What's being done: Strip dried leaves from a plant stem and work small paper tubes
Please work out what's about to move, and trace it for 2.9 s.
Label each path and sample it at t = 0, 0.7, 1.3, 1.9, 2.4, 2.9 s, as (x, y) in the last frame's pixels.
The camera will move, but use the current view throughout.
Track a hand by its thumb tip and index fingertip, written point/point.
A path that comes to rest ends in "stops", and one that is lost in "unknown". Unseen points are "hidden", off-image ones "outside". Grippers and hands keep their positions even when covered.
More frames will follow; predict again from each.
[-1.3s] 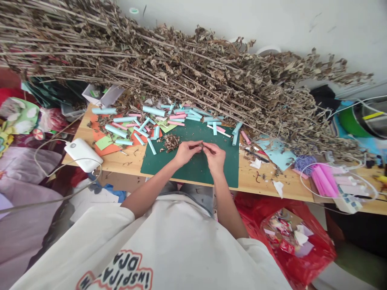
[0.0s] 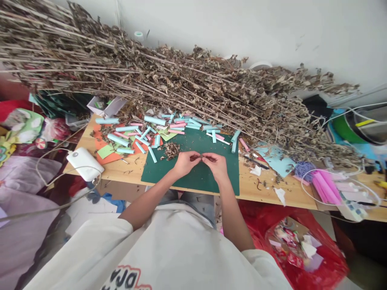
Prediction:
small clump of dried leaf bits: (201, 157) (201, 158) (201, 159) (200, 160) (190, 157) (194, 157)
left hand: (200, 160)/(201, 158) (194, 157)/(200, 155) (194, 160)/(199, 158) (195, 158)/(200, 154) (189, 150)/(194, 150) (194, 146)/(204, 146)
right hand: (201, 158)/(201, 155) (206, 158)/(201, 154) (210, 157)/(204, 155) (209, 158)/(204, 155) (201, 158)/(197, 157) (208, 154)/(204, 150)

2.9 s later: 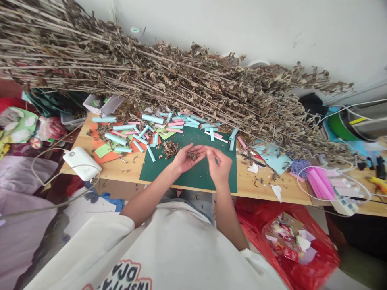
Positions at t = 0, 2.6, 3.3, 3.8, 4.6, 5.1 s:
left hand: (192, 144)/(202, 145) (192, 136)/(203, 132) (191, 135)/(204, 131) unknown

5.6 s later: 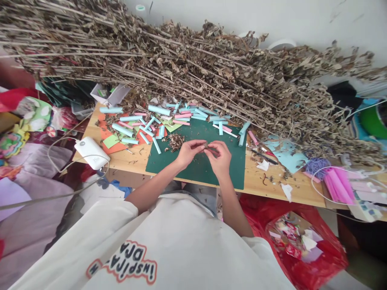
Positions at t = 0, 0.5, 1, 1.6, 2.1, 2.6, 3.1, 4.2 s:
left hand: (206, 147)/(206, 142) (204, 146)/(203, 144) (205, 148)/(204, 145) (204, 148)/(205, 144) (203, 148)/(203, 143) (206, 152)/(206, 144) (206, 150)/(204, 150) (206, 148)/(205, 146)

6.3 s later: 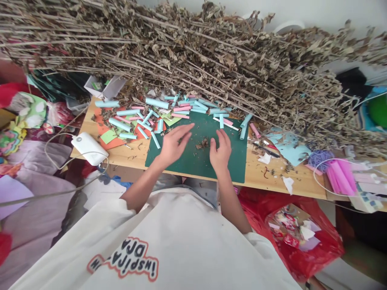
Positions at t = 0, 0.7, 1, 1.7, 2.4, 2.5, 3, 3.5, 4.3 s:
small light-blue paper tube: (155, 139) (159, 142) (181, 144) (203, 132) (203, 135) stops
left hand: (189, 135)/(194, 126) (159, 142)/(162, 140) (183, 145)/(183, 142) (203, 134)/(205, 131) stops
right hand: (214, 139)/(216, 129) (211, 144)/(209, 139) (206, 141)/(203, 138) (213, 140)/(214, 137) (209, 134)/(207, 133) (209, 135)/(206, 133) (209, 135)/(205, 133) (208, 136)/(205, 136) (209, 135)/(207, 131)

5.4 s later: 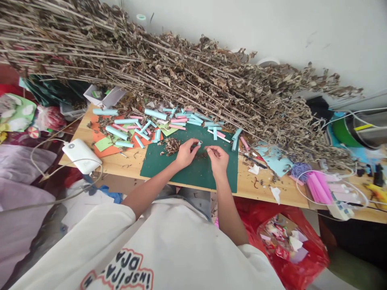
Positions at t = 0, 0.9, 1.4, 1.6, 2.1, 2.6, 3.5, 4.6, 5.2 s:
right hand: (208, 149)/(207, 149) (203, 145)/(201, 144) (205, 144)/(202, 144) (205, 146)/(200, 146) (204, 145)/(201, 145) (204, 144)/(201, 144) (204, 144)/(202, 145) (208, 154)/(206, 151) (205, 149)/(204, 148)

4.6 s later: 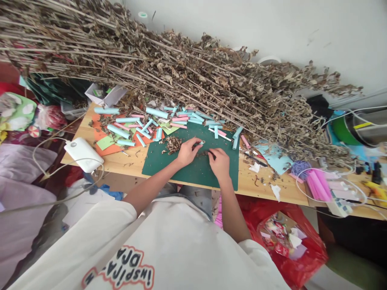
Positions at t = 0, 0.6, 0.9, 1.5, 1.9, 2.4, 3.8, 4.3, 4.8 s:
right hand: (210, 152)/(208, 150) (208, 148)/(206, 147) (205, 146)/(204, 145) (206, 147)/(204, 144) (213, 146)/(213, 144) (207, 146)/(202, 144) (205, 144)/(207, 137) (205, 144)/(207, 139) (205, 146)/(203, 145)

